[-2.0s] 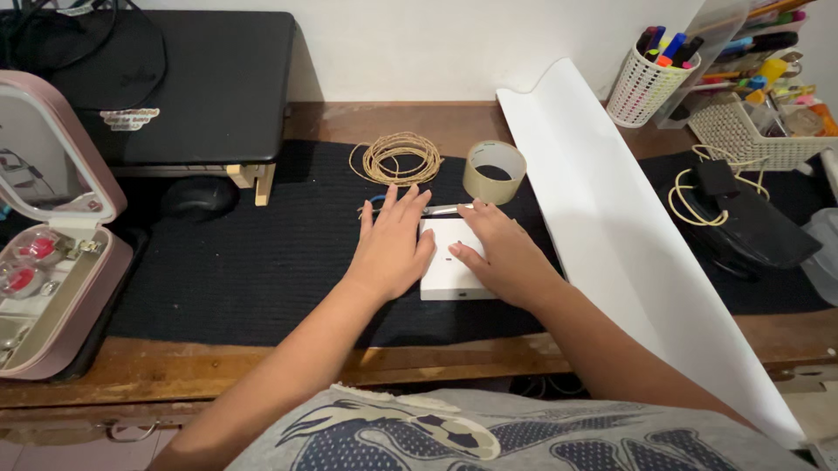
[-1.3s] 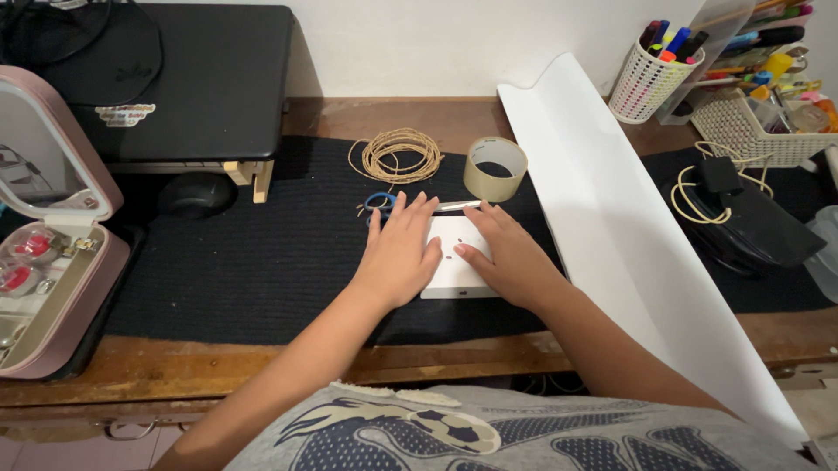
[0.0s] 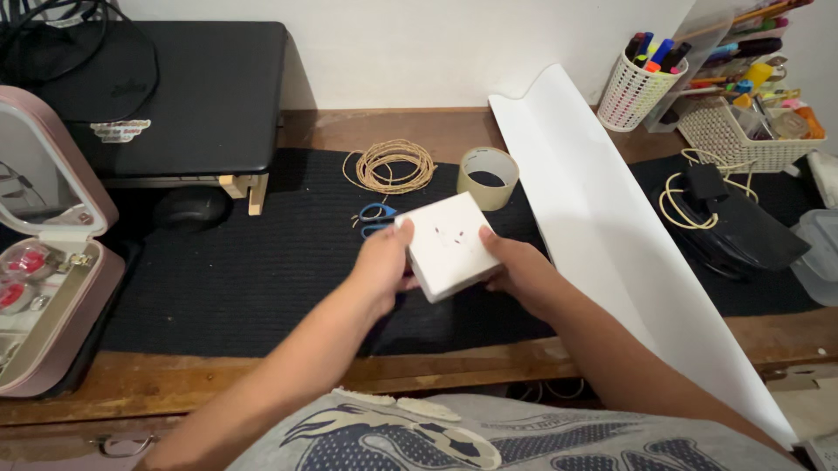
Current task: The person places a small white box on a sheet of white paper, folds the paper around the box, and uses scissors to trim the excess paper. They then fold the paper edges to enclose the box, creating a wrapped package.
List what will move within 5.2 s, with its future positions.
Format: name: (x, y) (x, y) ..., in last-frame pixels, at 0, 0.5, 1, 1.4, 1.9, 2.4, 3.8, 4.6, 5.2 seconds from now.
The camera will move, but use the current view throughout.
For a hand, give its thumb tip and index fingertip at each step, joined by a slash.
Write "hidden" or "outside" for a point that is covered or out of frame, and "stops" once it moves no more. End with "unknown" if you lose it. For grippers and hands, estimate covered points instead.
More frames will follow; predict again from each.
small white earbuds box: (448, 245) (446, 229) (444, 239) (448, 237) (443, 276) (440, 289) stops
coil of brown twine: (394, 166) (394, 166) (394, 166) (394, 166) (394, 166) (394, 166) (387, 113) (452, 173) (445, 173)
left hand: (410, 223)/(423, 229) (392, 188)/(408, 200) (388, 203)/(410, 211) (391, 199)/(429, 204) (396, 237)/(401, 253) (403, 257)/(392, 268) (387, 136)/(375, 122) (438, 135)/(441, 163) (406, 123)/(408, 172)
right hand: (486, 227)/(466, 258) (487, 228)/(471, 258) (487, 236)/(467, 245) (507, 225)/(467, 234) (485, 259)/(470, 265) (475, 270)/(480, 267) (493, 242)/(500, 222) (462, 165)/(456, 167) (482, 143)/(468, 159)

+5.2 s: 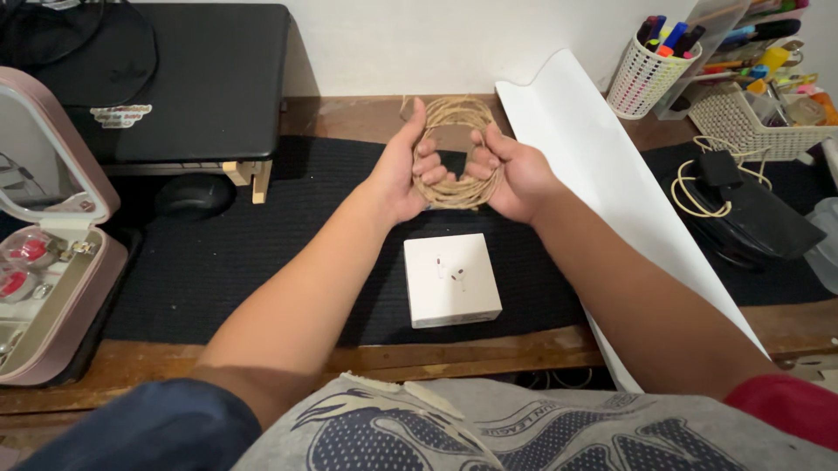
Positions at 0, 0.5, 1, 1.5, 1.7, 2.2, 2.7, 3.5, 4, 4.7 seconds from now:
coil of brown twine: (453, 152) (450, 156) (440, 155) (378, 165) (370, 166) (351, 167) stops
roll of clear packing tape: (494, 154) (494, 154) (494, 154) (494, 154) (491, 158) (468, 136) (442, 161) (330, 232) (310, 228) (310, 228)
large sheet of white paper: (626, 220) (626, 220) (626, 220) (626, 220) (626, 220) (626, 220) (626, 220) (610, 220) (527, 119) (470, 83)
left hand: (413, 99)/(414, 151) (406, 100)/(404, 157) (395, 105)/(398, 152) (349, 125)/(355, 153) (346, 126)/(302, 142) (428, 127)/(424, 148) (420, 145)/(416, 168) (334, 203)/(302, 180) (416, 157)/(390, 156) (409, 82)/(430, 94)
right hand: (491, 121)/(477, 139) (489, 124)/(475, 144) (487, 141)/(464, 151) (530, 161)/(528, 158) (512, 184)/(510, 157) (490, 165)/(487, 161) (475, 192)/(467, 169) (629, 202)/(653, 181) (593, 96)/(603, 70) (472, 168)/(464, 105)

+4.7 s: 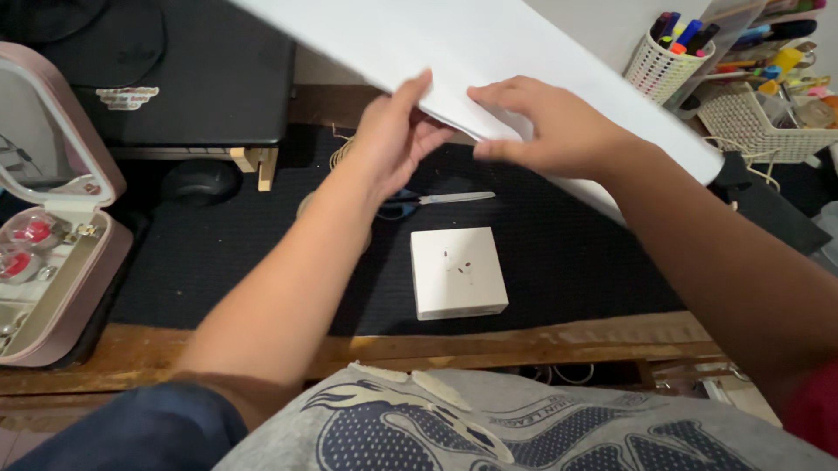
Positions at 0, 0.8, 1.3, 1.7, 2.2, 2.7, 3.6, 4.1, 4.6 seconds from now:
large sheet of white paper: (484, 65) (539, 153) (492, 209) (448, 280) (401, 386) outside (419, 449) (465, 408) (445, 366)
left hand: (422, 69)/(441, 83) (425, 88)/(443, 92) (352, 86)/(362, 91) (311, 121)/(317, 128) (281, 182)/(299, 176) (309, 222)/(330, 208) (340, 223)/(361, 203) (274, 191)/(293, 184) (231, 141)/(248, 148)
right hand: (480, 157)/(474, 94) (552, 37)/(535, 61) (594, 63)/(572, 54) (586, 160)/(570, 140) (525, 256)/(609, 204) (495, 279)/(554, 232) (469, 359)/(498, 310) (709, 259)/(712, 235) (709, 260)/(705, 252)

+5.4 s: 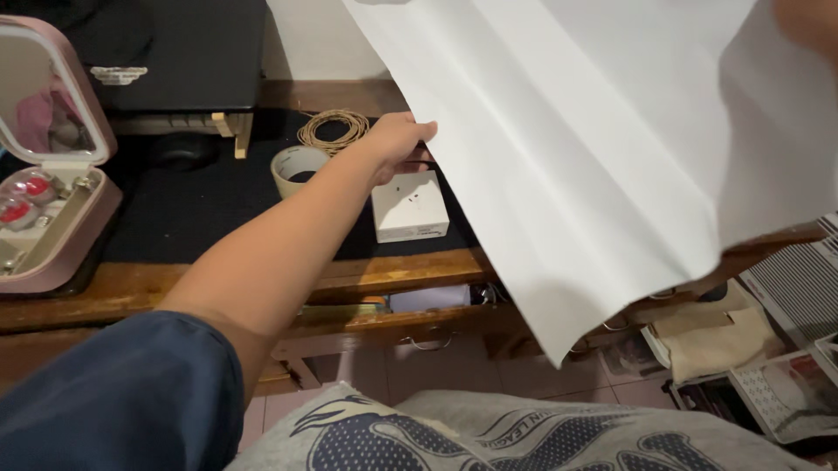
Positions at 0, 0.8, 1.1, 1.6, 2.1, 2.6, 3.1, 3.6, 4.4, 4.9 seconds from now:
small white earbuds box: (410, 207) (421, 200) (423, 180) (539, 167) (513, 195) (441, 230) (430, 250) (429, 247) (432, 211) (430, 211)
large sheet of white paper: (602, 118) (601, 150) (600, 153) (600, 153) (567, 161) (495, 169) (512, 180) stops
left hand: (436, 126)/(437, 135) (410, 245)/(407, 160) (419, 224)/(403, 136) (511, 182)/(433, 127) (420, 204)/(425, 201) (360, 220)/(361, 213) (385, 244)/(356, 222) (382, 255)/(357, 214) (381, 253)/(345, 208) (409, 246)/(426, 213)

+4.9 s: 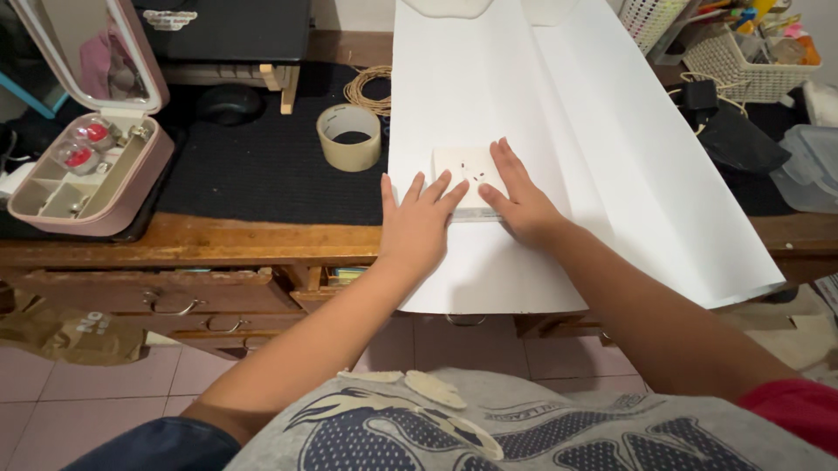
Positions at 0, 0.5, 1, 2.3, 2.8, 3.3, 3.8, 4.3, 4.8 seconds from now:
small white earbuds box: (467, 182) (466, 181) (468, 176) (599, 146) (534, 120) (487, 165) (485, 174) (489, 176) hidden
large sheet of white paper: (560, 150) (560, 150) (560, 150) (504, 156) (520, 156) (536, 163) (531, 161) (550, 160) (570, 167)
left hand: (442, 217)/(463, 184) (436, 213)/(459, 181) (434, 200)/(419, 162) (350, 195)/(339, 202) (367, 203)/(355, 207) (361, 208)/(352, 214) (357, 206)/(351, 215) (405, 165)/(396, 174) (510, 167)/(508, 161)
right hand: (480, 188)/(493, 143) (472, 188)/(495, 146) (476, 231)/(473, 136) (587, 179)/(639, 119) (524, 164)/(567, 88) (484, 212)/(496, 135) (493, 216)/(483, 159) (494, 218)/(486, 158) (496, 212)/(521, 139)

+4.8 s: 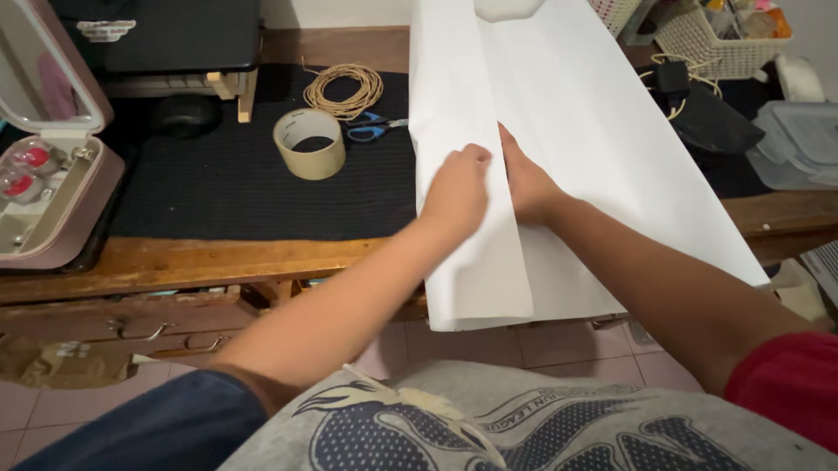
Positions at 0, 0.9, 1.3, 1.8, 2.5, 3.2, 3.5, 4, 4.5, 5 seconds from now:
large sheet of white paper: (550, 157) (550, 157) (537, 150) (551, 156) (544, 151) (536, 149) (529, 154) (522, 157) (520, 163) (525, 154)
left hand: (488, 160)/(487, 153) (477, 189)/(447, 146) (472, 181)/(442, 142) (468, 156)/(435, 124) (440, 139)/(417, 108) (425, 106)/(408, 86) (414, 91)/(406, 75) (408, 72)/(391, 51) (394, 58)/(380, 38) (434, 95)/(414, 71)
right hand: (477, 206)/(501, 127) (500, 93)/(496, 114) (472, 109)/(485, 132) (471, 125)/(477, 96) (467, 141)/(471, 118) (465, 140)/(472, 115) (468, 136)/(475, 111) (470, 139)/(477, 114) (471, 138)/(477, 113) (462, 138)/(467, 115)

